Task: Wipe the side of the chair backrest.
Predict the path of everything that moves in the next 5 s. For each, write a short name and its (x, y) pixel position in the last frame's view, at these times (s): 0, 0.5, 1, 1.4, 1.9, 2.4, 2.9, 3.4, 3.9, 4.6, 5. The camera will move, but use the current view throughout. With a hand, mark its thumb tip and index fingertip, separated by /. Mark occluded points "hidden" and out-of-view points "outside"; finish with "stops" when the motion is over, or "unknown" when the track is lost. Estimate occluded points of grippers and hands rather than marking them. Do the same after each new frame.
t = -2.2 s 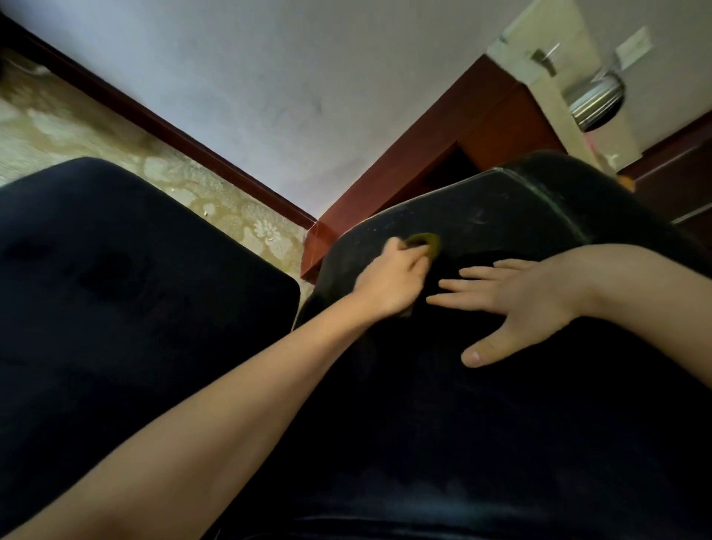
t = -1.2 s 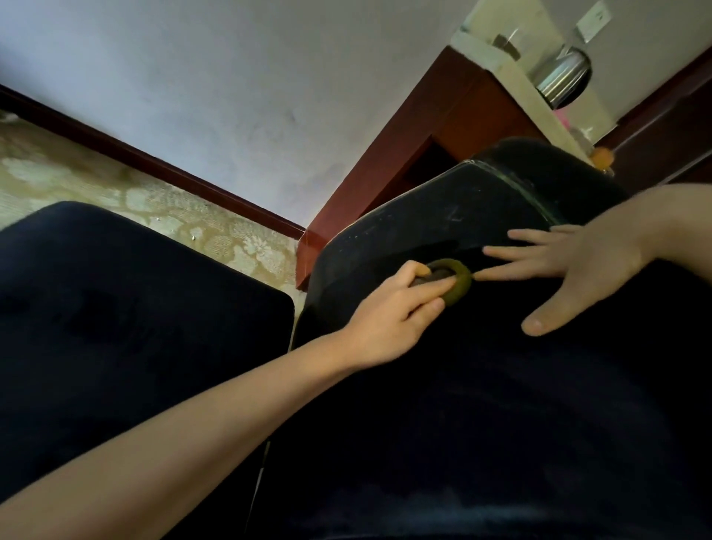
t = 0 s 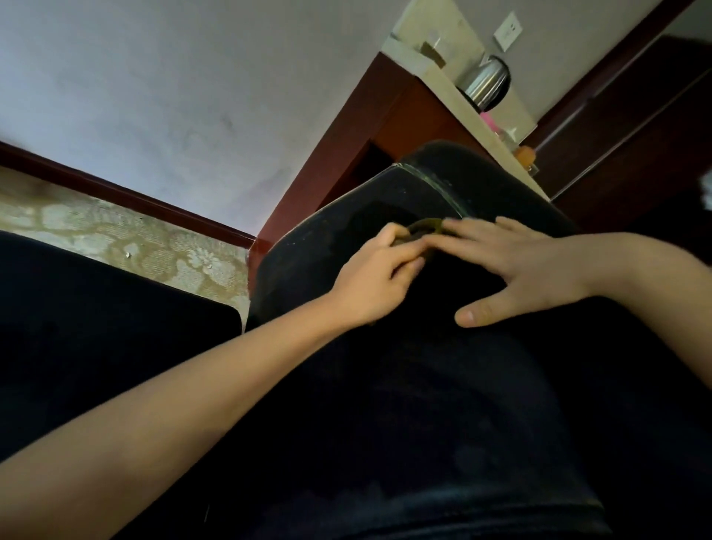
olive green cloth: (419, 232) (390, 190) (447, 232) (415, 182) (422, 174) (419, 173) (450, 196) (458, 206) (439, 190) (429, 186) (417, 167)
left hand: (423, 257)/(435, 243) (392, 198)/(396, 183) (440, 252)/(459, 232) (416, 191)/(419, 173) (407, 180)/(423, 166) (411, 180)/(427, 166) (433, 206)/(458, 182) (443, 222)/(475, 206) (433, 205)/(447, 184) (418, 198)/(436, 178) (404, 171)/(422, 157)
right hand: (448, 320)/(414, 236) (444, 320)/(416, 253) (451, 313)/(451, 199) (453, 254)/(463, 208) (452, 255)/(458, 215) (456, 275)/(441, 226) (467, 280)/(440, 229) (460, 285)/(468, 197) (451, 281)/(450, 211) (425, 245)/(419, 211) (422, 243)/(415, 211)

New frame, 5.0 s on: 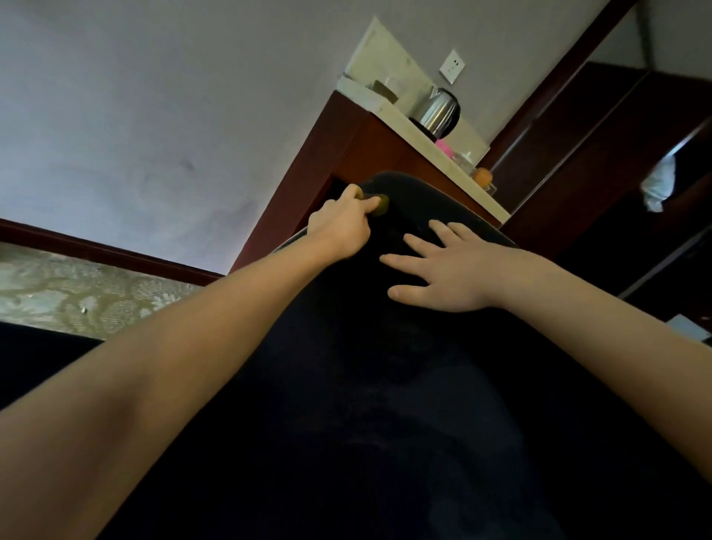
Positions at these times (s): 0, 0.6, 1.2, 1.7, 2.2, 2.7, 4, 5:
olive green cloth: (375, 206) (400, 231) (413, 227) (381, 213) (355, 196) (321, 268) (345, 241) (333, 269)
left hand: (363, 211)/(379, 195) (387, 239)/(410, 220) (398, 238)/(423, 221) (374, 222)/(387, 205) (346, 203)/(355, 189) (322, 277)/(328, 255) (342, 258)/(352, 232) (325, 280)/(337, 254)
right hand: (384, 288)/(375, 253) (402, 298)/(395, 255) (427, 342)/(379, 276) (397, 299)/(379, 271) (390, 287)/(374, 261) (388, 289)/(373, 259) (373, 307)/(352, 285) (368, 325)/(346, 297)

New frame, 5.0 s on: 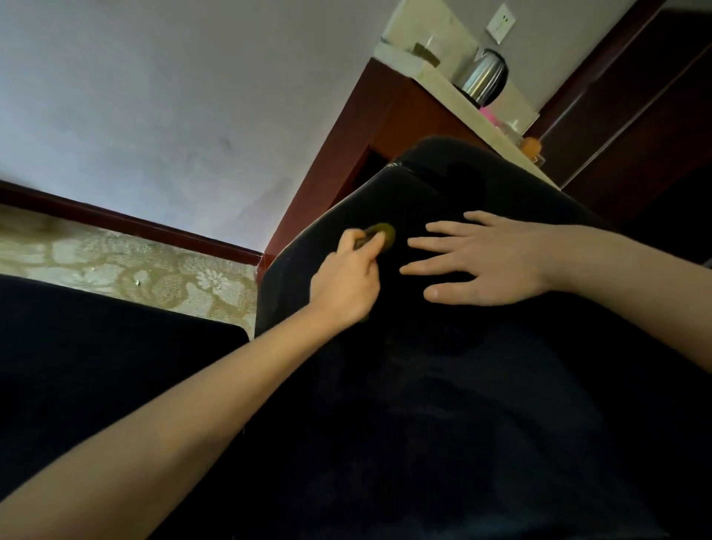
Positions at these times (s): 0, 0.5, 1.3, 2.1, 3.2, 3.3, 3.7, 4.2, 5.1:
olive green cloth: (377, 238) (291, 253) (307, 235) (297, 292) (264, 326) (265, 315) (258, 294) (259, 358) (254, 347)
left hand: (369, 249)/(381, 223) (290, 267)/(293, 246) (306, 248)/(314, 228) (296, 306)/(303, 281) (263, 332)/(266, 312) (264, 325)/(268, 304) (260, 300)/(263, 288) (260, 369)/(273, 365) (256, 357)/(262, 345)
right hand: (418, 292)/(393, 265) (373, 312)/(347, 288) (338, 327)/(318, 306) (335, 329)/(313, 304) (299, 338)/(279, 324) (274, 355)/(260, 344) (267, 375)/(251, 367) (259, 374)/(242, 366) (256, 371)/(240, 362)

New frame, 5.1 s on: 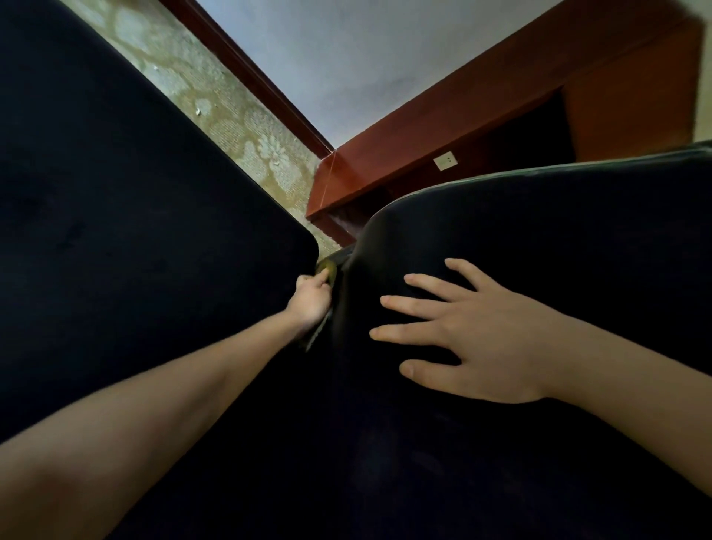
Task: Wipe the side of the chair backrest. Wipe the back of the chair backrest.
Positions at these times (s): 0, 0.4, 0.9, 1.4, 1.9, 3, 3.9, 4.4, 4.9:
olive green cloth: (325, 274) (356, 254) (433, 299) outside hidden hidden hidden hidden hidden
black swivel chair: (362, 340) (362, 340) (362, 340) (362, 340) (316, 349) (283, 336) (218, 329) (209, 300) (157, 301)
left hand: (325, 288)/(332, 275) (360, 264)/(384, 256) (429, 318)/(447, 282) outside unknown
right hand: (390, 365)/(354, 324) (392, 360)/(358, 322) (521, 458)/(449, 390) unknown

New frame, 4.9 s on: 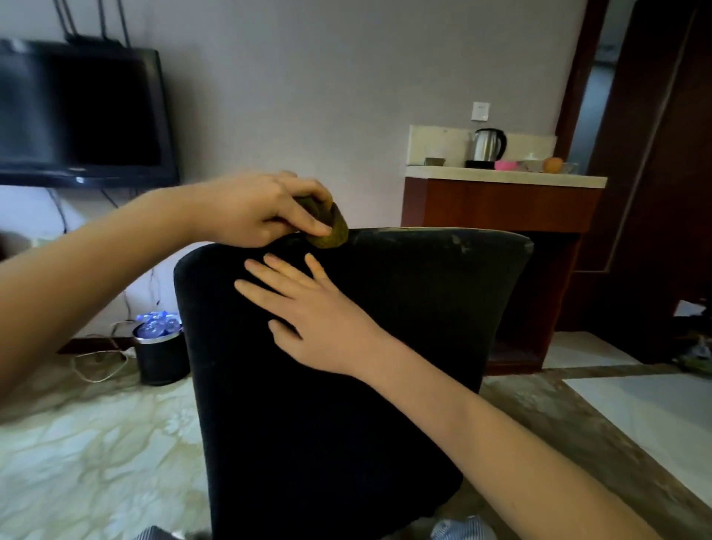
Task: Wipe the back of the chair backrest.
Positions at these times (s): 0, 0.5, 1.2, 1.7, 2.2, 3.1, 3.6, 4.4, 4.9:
olive green cloth: (323, 223) (264, 220) (206, 219) (158, 210) (152, 206) (142, 209) (141, 218) (144, 214) (137, 225)
black swivel chair: (334, 395) (327, 392) (314, 380) (302, 388) (300, 383) (278, 387) (292, 393) (285, 413) (284, 401)
left hand: (301, 225)/(328, 233) (259, 258)/(277, 222) (209, 242)/(218, 203) (154, 218)/(169, 194) (154, 215)/(167, 192) (138, 210)/(158, 196) (139, 211)/(165, 206) (142, 209)/(166, 197) (141, 225)/(173, 215)
right hand: (274, 317)/(239, 274) (346, 312)/(323, 274) (259, 306)/(229, 275) (314, 302)/(286, 261) (272, 269)/(226, 240) (153, 258)/(145, 228) (132, 239)/(125, 209) (155, 246)/(152, 237) (143, 235)/(139, 229)

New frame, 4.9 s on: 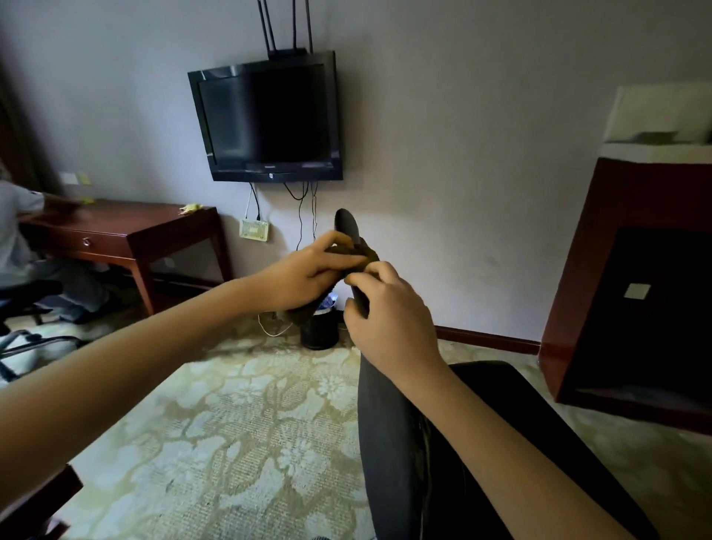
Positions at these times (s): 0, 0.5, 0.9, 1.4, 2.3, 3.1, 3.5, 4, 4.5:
olive green cloth: (339, 267) (332, 245) (335, 281) (321, 277) (312, 291) (314, 315) (313, 291) (324, 251) (316, 299)
black swivel chair: (439, 429) (449, 429) (442, 423) (429, 418) (420, 410) (413, 404) (409, 393) (409, 387) (412, 383)
left hand: (343, 268)/(368, 256) (326, 249)/(347, 233) (333, 288)/(359, 280) (318, 280)/(338, 265) (308, 299)/(327, 281) (311, 331)/(331, 311) (310, 310)/(324, 285) (317, 265)/(334, 245) (319, 325)/(331, 322)
right hand: (351, 290)/(346, 279) (350, 341)/(360, 296) (344, 339)/(357, 296) (325, 333)/(342, 285) (323, 344)/(339, 286) (352, 337)/(349, 294) (347, 330)/(350, 290) (343, 327)/(348, 291) (345, 340)/(356, 296)

